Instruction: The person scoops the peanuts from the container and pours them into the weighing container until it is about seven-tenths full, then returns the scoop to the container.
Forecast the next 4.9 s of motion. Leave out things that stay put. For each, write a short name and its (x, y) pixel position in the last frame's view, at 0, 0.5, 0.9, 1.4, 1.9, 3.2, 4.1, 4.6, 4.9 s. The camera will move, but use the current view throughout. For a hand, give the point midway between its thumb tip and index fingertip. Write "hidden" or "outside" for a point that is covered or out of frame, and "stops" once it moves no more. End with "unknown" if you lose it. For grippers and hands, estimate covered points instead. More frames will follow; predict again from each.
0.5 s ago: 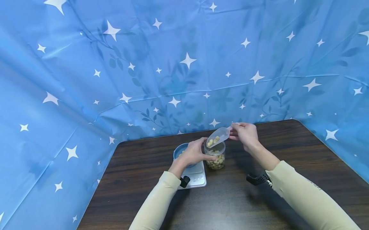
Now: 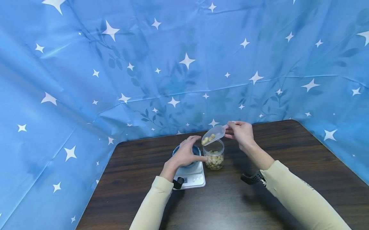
translucent plastic scoop: (214, 134) (204, 133) (199, 136) (200, 135) (208, 133) (211, 144) (211, 145) (212, 142) (213, 142)
left hand: (207, 148) (187, 152) (186, 155) (186, 155) (191, 148) (213, 148) stops
right hand: (231, 123) (220, 122) (213, 122) (213, 119) (219, 116) (210, 137) (213, 134) (219, 127) (222, 126)

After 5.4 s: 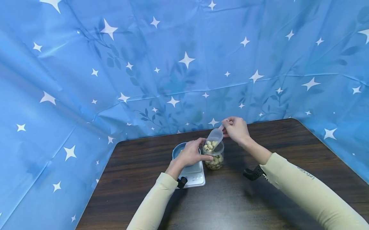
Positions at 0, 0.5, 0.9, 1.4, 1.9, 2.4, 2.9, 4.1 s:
translucent plastic scoop: (214, 139) (215, 137) (214, 138) (216, 136) (217, 135) (217, 136) (212, 133) (200, 136)
left hand: (213, 150) (213, 149) (213, 149) (213, 149) (213, 150) (214, 149) (201, 146) (185, 155)
right hand: (226, 122) (228, 121) (225, 123) (230, 122) (232, 122) (230, 122) (227, 121) (210, 120)

